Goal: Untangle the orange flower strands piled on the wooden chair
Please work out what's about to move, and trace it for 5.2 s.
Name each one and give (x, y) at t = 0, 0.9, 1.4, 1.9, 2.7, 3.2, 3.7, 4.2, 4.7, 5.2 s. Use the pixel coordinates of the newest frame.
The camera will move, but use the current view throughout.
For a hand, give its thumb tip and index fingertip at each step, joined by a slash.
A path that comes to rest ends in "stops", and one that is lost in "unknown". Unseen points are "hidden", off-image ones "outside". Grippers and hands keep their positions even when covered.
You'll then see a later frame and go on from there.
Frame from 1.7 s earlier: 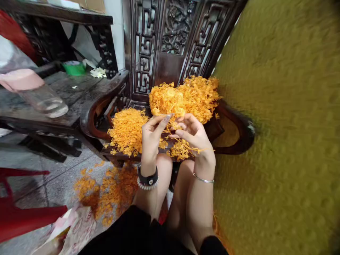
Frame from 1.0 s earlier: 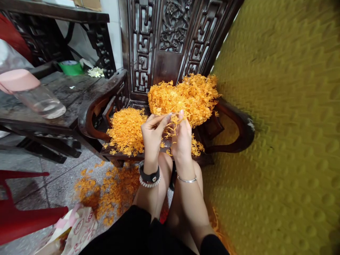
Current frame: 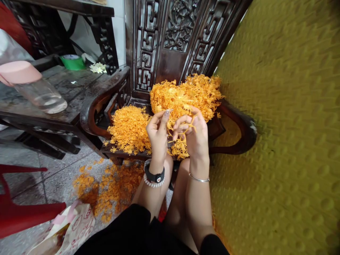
orange plastic flower strand: (180, 122) (176, 119) (174, 118) (155, 107) (178, 119) (192, 122) (197, 141) (185, 145) (194, 140) (185, 142)
right hand: (192, 114)/(187, 110) (174, 130)/(171, 117) (192, 116)/(179, 108) (155, 131)/(157, 107) (185, 112)/(175, 109) (202, 111)/(193, 118) (215, 116)/(206, 129) (188, 129)/(188, 140) (184, 145)/(202, 168) (177, 147)/(195, 167)

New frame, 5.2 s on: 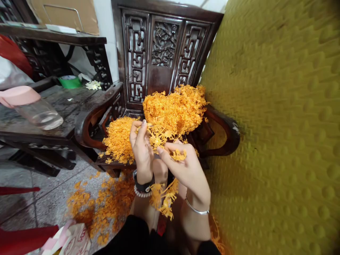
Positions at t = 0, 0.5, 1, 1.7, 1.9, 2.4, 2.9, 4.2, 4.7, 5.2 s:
orange plastic flower strand: (167, 145) (175, 145) (166, 153) (160, 157) (163, 157) (207, 183) (182, 171) (217, 186) (152, 162) (165, 158)
left hand: (144, 122)/(145, 126) (141, 121)/(142, 119) (147, 123)/(157, 121) (142, 118)/(141, 134) (144, 118)/(143, 133) (127, 116)/(131, 124) (151, 118)/(157, 130) (108, 135)/(113, 145) (151, 128)/(153, 128) (165, 135)/(171, 137)
right hand: (159, 150)/(175, 166) (178, 146)/(191, 163) (160, 141)/(175, 154) (149, 151)/(158, 163) (153, 155)/(164, 168) (207, 178)/(216, 194) (181, 122)/(181, 138) (223, 127)/(222, 137) (163, 129)/(158, 126) (166, 128)/(164, 132)

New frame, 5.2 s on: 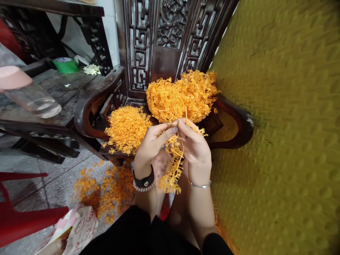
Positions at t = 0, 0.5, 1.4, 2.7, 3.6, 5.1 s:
orange plastic flower strand: (176, 152) (187, 151) (298, 174) (249, 122) (242, 119) (235, 111)
left hand: (176, 127)/(182, 129) (186, 121)/(191, 125) (193, 124)/(190, 126) (146, 139)/(151, 144) (196, 109)/(205, 119) (218, 114)/(215, 116)
right hand: (179, 119)/(176, 124) (228, 114)/(206, 130) (290, 151)/(281, 154) (304, 129)/(274, 113) (254, 131)/(220, 138) (232, 120)/(221, 127)

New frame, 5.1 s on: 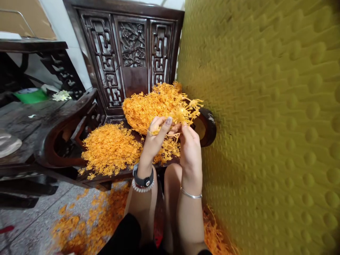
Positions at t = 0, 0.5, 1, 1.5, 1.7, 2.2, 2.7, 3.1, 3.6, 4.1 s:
orange plastic flower strand: (183, 115) (186, 119) (177, 145) (218, 165) (209, 172) (205, 161) (179, 177) (236, 185) (223, 177) (200, 170)
left hand: (170, 119)/(172, 121) (162, 115)/(165, 118) unknown
right hand: (183, 122)/(176, 130) (182, 123)/(184, 144) (176, 148)/(177, 168) (223, 172)/(224, 199) (211, 170)/(213, 195) (197, 166)/(198, 187) (178, 195)/(189, 226) (258, 187)/(257, 217) (238, 178)/(243, 204) (217, 170)/(219, 192)

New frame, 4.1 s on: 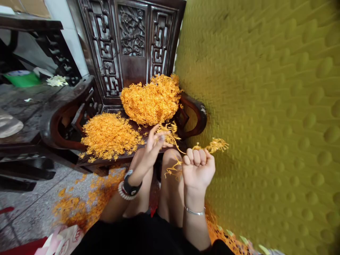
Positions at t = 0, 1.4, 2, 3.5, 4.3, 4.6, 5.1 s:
orange plastic flower strand: (191, 149) (179, 150) (194, 144) (190, 143) (189, 151) (188, 155) (186, 155)
left hand: (160, 133)/(159, 122) (162, 112)/(150, 123) (114, 102)/(109, 113) (156, 114)/(152, 107) (118, 110)/(111, 115) (138, 110)/(134, 107) (171, 128)/(158, 139)
right hand: (205, 148)/(205, 165) (174, 150)/(177, 170) (188, 148)/(189, 174) (176, 129)/(181, 142) unknown

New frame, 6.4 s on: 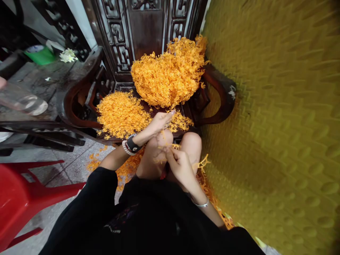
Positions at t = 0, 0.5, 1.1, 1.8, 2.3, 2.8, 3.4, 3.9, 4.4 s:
orange plastic flower strand: (181, 154) (198, 156) (187, 157) (188, 151) (185, 145) (179, 151) (204, 191) (228, 164) hidden
left hand: (178, 112)/(165, 124) (183, 152)/(168, 153) (174, 102)/(165, 114) (130, 102)/(129, 105) (167, 122)/(171, 128) (160, 118)/(149, 135) (111, 139)/(110, 159) (125, 108)/(126, 114) (140, 106)/(141, 117)
right hand: (168, 149)/(173, 163) (174, 162)/(181, 168) (171, 144)/(173, 158) (184, 145)/(185, 160) (183, 144)/(189, 159) (176, 154)/(184, 171) (226, 193)/(222, 210) (219, 157)/(215, 163) (204, 169)/(200, 173)

